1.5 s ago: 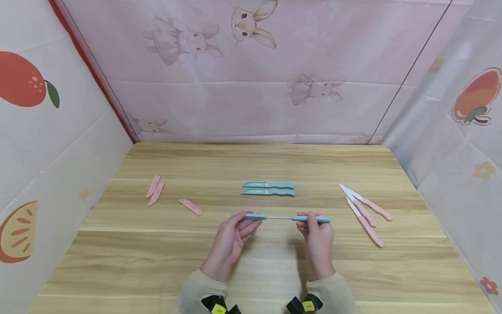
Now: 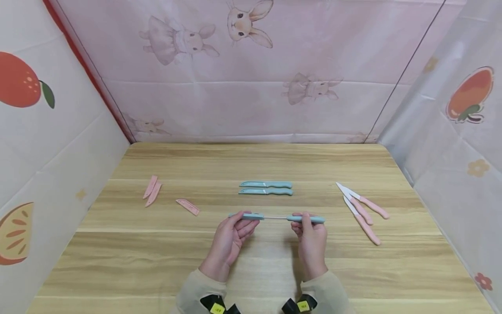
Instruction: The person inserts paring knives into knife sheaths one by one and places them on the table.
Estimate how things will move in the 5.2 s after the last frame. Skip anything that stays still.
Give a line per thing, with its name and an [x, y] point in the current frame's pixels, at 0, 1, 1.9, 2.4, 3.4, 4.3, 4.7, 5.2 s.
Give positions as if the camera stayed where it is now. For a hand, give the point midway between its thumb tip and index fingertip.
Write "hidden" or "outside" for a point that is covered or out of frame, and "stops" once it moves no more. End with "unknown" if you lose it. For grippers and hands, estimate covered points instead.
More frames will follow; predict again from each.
teal paring knife: [296, 218] [294, 218] [291, 219] [291, 220] [289, 220] stops
right hand: [299, 213] [296, 214] [293, 214] [293, 214] [291, 215] stops

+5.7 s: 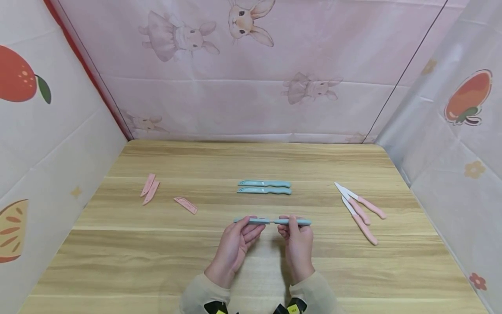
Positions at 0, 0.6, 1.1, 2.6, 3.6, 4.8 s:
teal paring knife: [284, 222] [283, 222] [279, 215] [274, 198] stops
teal knife sheath: [253, 221] [255, 222] [253, 214] [250, 198] stops
pink knife sheath: [186, 205] [186, 205] [186, 205] [186, 205] hidden [216, 207]
left hand: [249, 216] [251, 217] [240, 210] [235, 206] [185, 205] [214, 202]
right hand: [285, 216] [283, 217] [294, 211] [283, 202] [299, 204] [360, 231]

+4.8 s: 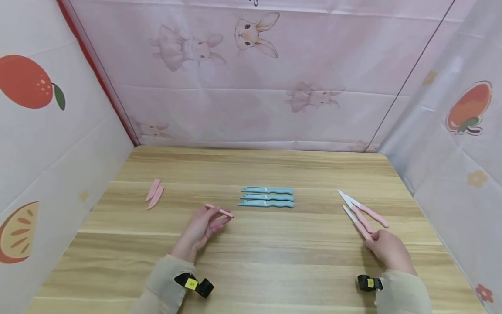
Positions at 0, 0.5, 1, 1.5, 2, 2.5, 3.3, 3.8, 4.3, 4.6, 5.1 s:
pink knife sheath: [220, 211] [233, 216] [241, 217] [247, 219] stops
pink paring knife: [360, 227] [359, 209] [328, 217] [303, 222] [298, 222] [292, 222] [289, 223] [287, 222] stops
left hand: [218, 207] [231, 214] [238, 214] [244, 215] stops
right hand: [363, 238] [360, 211] [331, 211] [305, 217] [300, 217] [293, 217] [290, 218] [287, 217] stops

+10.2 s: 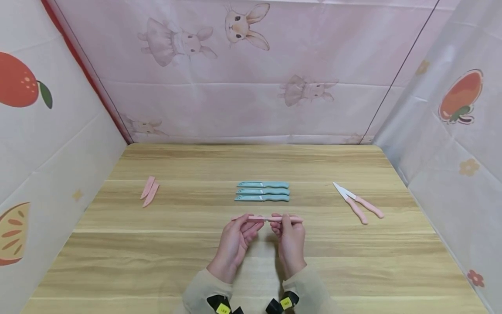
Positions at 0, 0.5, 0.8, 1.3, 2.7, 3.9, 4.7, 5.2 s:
pink knife sheath: [249, 218] [249, 218] [250, 219] [249, 210] [248, 209] [248, 205] stops
pink paring knife: [276, 219] [276, 219] [276, 219] [275, 210] [273, 208] stops
pink knife sheath: [151, 194] [151, 194] [151, 194] [151, 194] [151, 194] [151, 194] [153, 191] [167, 192]
left hand: [247, 214] [247, 214] [247, 214] [239, 207] [234, 214] [199, 198] [147, 202] [166, 192]
right hand: [279, 214] [279, 214] [279, 214] [292, 209] [284, 209] [286, 210] [293, 205] [323, 198]

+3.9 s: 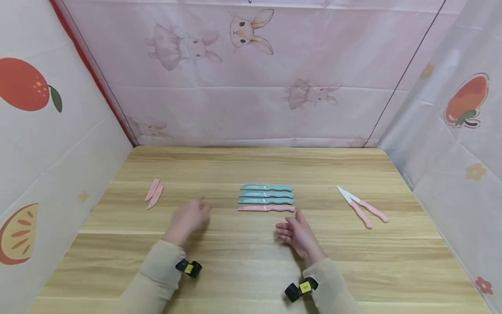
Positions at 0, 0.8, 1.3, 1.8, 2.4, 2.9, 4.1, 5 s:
pink knife sheath: [155, 197] [158, 193] [172, 194] [194, 190] [221, 213] [235, 221] [238, 217] [240, 216]
pink paring knife: [356, 207] [356, 207] [356, 207] [356, 207] [355, 208] [364, 197] [291, 218] [289, 219]
left hand: [203, 200] [152, 203] [171, 194] [188, 188] [212, 208] [228, 214] stops
right hand: [289, 213] [296, 208] [326, 201] [358, 207] [357, 215] [359, 195] [297, 214] [291, 214]

